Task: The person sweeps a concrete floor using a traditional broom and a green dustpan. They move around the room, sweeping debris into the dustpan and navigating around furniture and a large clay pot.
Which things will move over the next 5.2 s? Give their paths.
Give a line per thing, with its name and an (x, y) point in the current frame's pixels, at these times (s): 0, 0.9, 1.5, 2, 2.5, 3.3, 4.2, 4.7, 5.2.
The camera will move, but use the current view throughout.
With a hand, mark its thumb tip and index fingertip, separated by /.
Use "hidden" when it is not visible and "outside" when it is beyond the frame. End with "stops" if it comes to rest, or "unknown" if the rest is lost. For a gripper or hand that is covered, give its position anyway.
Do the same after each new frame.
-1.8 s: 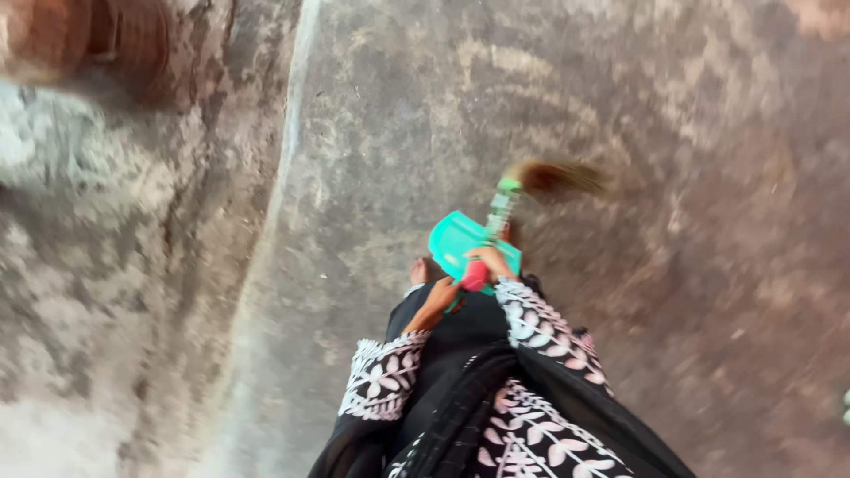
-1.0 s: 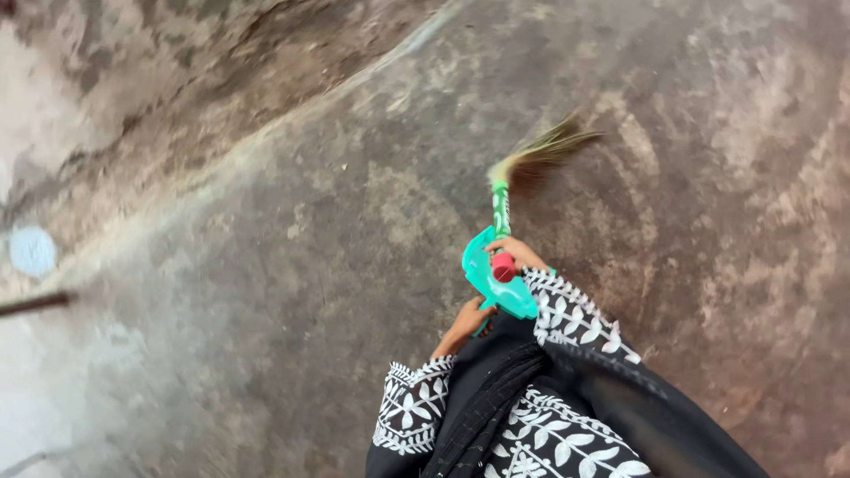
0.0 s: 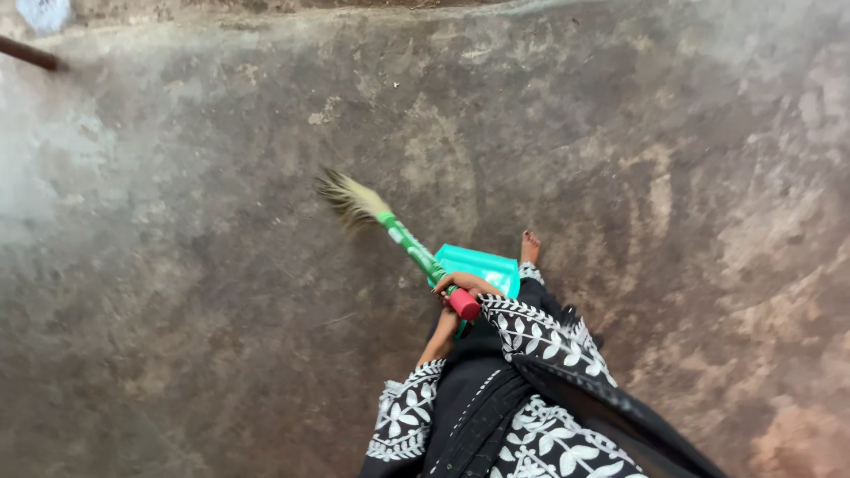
grass broom with green handle and red cap: (394, 228) (494, 95) (437, 121) (527, 26) (322, 64) outside outside outside outside
green plastic dustpan: (477, 275) (502, 219) (457, 197) (457, 136) (414, 128) (447, 36) (310, 10) outside outside
left hand: (468, 292)/(475, 300) (518, 248)/(519, 253) (469, 223)/(470, 228) (461, 170)/(460, 175) (428, 161)/(424, 165) (449, 76)/(443, 82) (317, 40)/(313, 44) (353, 12)/(350, 16) outside
right hand: (430, 288)/(434, 291) (501, 191)/(503, 192) (458, 162)/(461, 173) (494, 64)/(495, 61) (363, 143)/(371, 144) outside outside outside outside

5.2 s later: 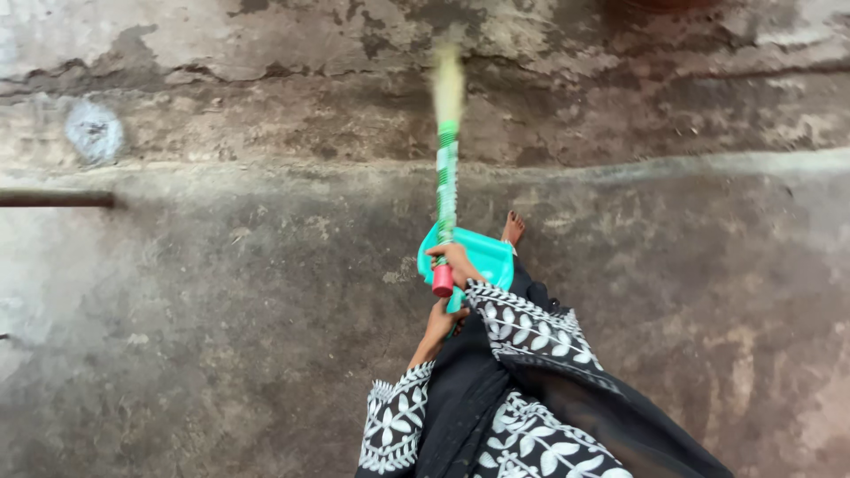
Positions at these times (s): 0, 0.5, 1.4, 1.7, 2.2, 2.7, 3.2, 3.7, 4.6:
grass broom with green handle and red cap: (448, 153) (582, 135) (538, 73) (650, 116) (614, 138) (534, 239) (834, 235) (745, 191) outside
green plastic dustpan: (470, 260) (524, 216) (533, 193) (559, 205) (560, 245) (571, 305) (716, 312) (714, 296) (794, 349)
left hand: (468, 310)/(462, 303) (529, 259)/(520, 255) (530, 240)/(522, 234) (551, 252)/(541, 247) (562, 291)/(555, 285) (570, 348)/(564, 342) (698, 357)/(687, 349) (703, 350)/(693, 343) (780, 400)/(770, 394)
right hand: (425, 249)/(430, 249) (550, 184)/(550, 192) (515, 157)/(515, 161) (606, 160)/(607, 167) (562, 217)/(565, 220) (548, 286)/(547, 290) (794, 274)/(798, 282) (695, 280)/(695, 283) (804, 337)/(802, 342)

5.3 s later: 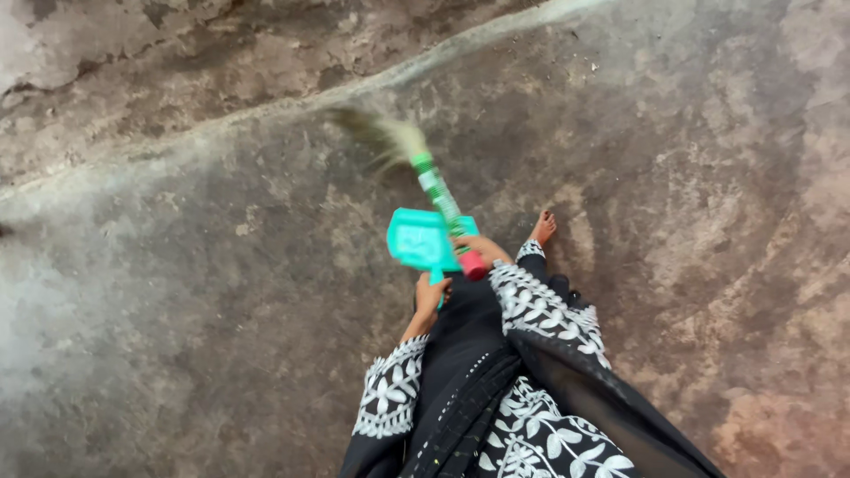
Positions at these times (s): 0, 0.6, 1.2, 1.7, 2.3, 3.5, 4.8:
grass broom with green handle and red cap: (429, 178) (664, 78) (476, 208) (744, 169) (579, 282) (674, 346) (787, 477)
green plastic dustpan: (430, 240) (577, 193) (533, 260) (634, 278) (628, 330) (739, 376) outside
left hand: (452, 277)/(446, 276) (578, 242)/(571, 238) (555, 294)/(549, 293) (642, 321)/(633, 319) (639, 370)/(634, 364) (775, 411)/(762, 406) outside
right hand: (445, 237)/(443, 236) (618, 162)/(617, 163) (512, 258)/(511, 261) (720, 224)/(714, 219) (612, 353)/(606, 350) (711, 402)/(708, 402) outside

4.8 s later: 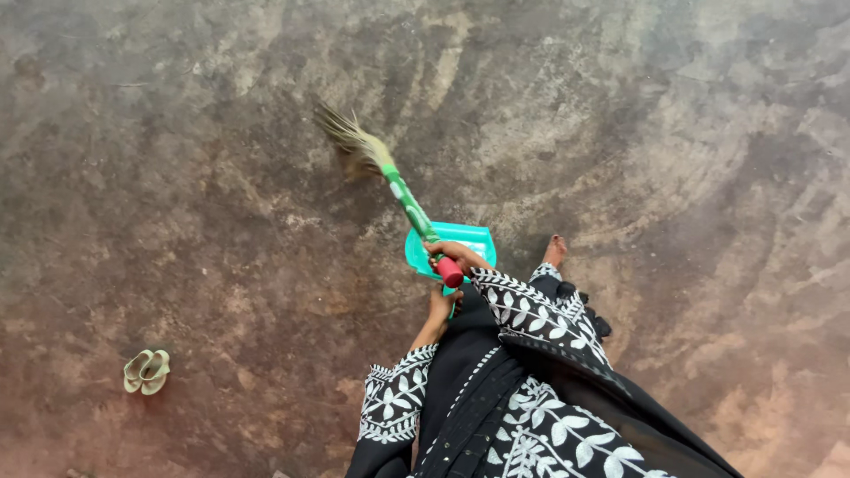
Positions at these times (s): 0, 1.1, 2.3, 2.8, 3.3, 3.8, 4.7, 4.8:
grass broom with green handle and red cap: (397, 186) (565, 78) outside outside outside outside outside outside
green plastic dustpan: (452, 248) (568, 181) (607, 20) outside outside outside outside outside
left hand: (467, 288)/(462, 284) (574, 228)/(567, 223) (609, 75)/(600, 72) (615, 27)/(605, 30) outside outside outside outside
right hand: (420, 243)/(423, 249) (537, 171)/(535, 173) outside outside outside outside outside outside

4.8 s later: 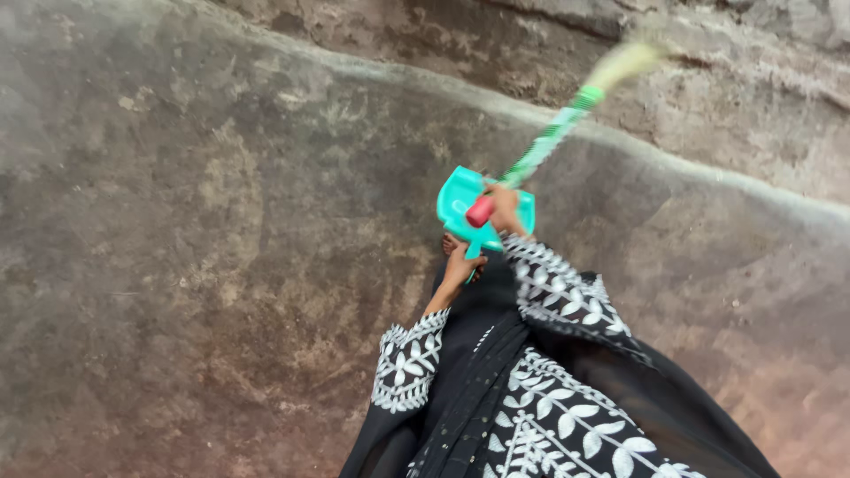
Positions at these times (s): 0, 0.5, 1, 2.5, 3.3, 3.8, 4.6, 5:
grass broom with green handle and red cap: (571, 114) (442, 75) (644, 145) (719, 92) (698, 47) (833, 3) outside outside
green plastic dustpan: (478, 210) (477, 180) (505, 176) (554, 147) (600, 95) (641, 63) (735, 114) (763, 103)
left hand: (488, 258)/(482, 251) (479, 226)/(473, 224) (486, 218)/(478, 215) (534, 189)/(527, 185) (570, 127)/(564, 124) (606, 99)/(601, 93) (703, 143)/(694, 137) (724, 136)/(714, 130)
right hand: (482, 175)/(480, 185) (444, 147)/(442, 148) (605, 135)/(594, 149) (619, 92)/(613, 101) (648, 79)/(638, 85) (678, 31)/(672, 35) (803, 104)/(790, 111) (828, 96)/(822, 94)

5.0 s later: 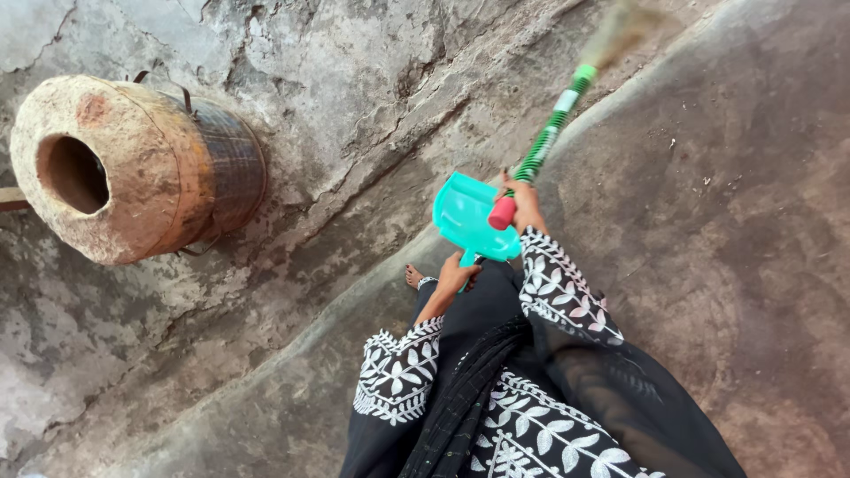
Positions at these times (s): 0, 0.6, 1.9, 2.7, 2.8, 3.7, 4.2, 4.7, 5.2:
grass broom with green handle and red cap: (568, 100) (498, 139) (491, 298) (574, 192) (541, 207) (671, 52) (444, 67) outside outside
green plastic dustpan: (478, 218) (479, 233) (491, 358) (570, 286) (569, 288) (541, 175) (503, 136) (539, 12) outside
left hand: (480, 266)/(473, 263) (482, 283)/(475, 277) (494, 395)/(490, 392) (571, 336)/(562, 333) (569, 331)/(562, 330) (543, 225)/(536, 218) (503, 179)/(503, 181) (534, 63)/(525, 65) outside
right hand: (503, 176)/(501, 172) (483, 201)/(484, 204) (493, 358)/(493, 353) (548, 282)/(549, 285) (536, 290)/(537, 292) (577, 137)/(577, 147) (459, 127)/(467, 145) outside outside

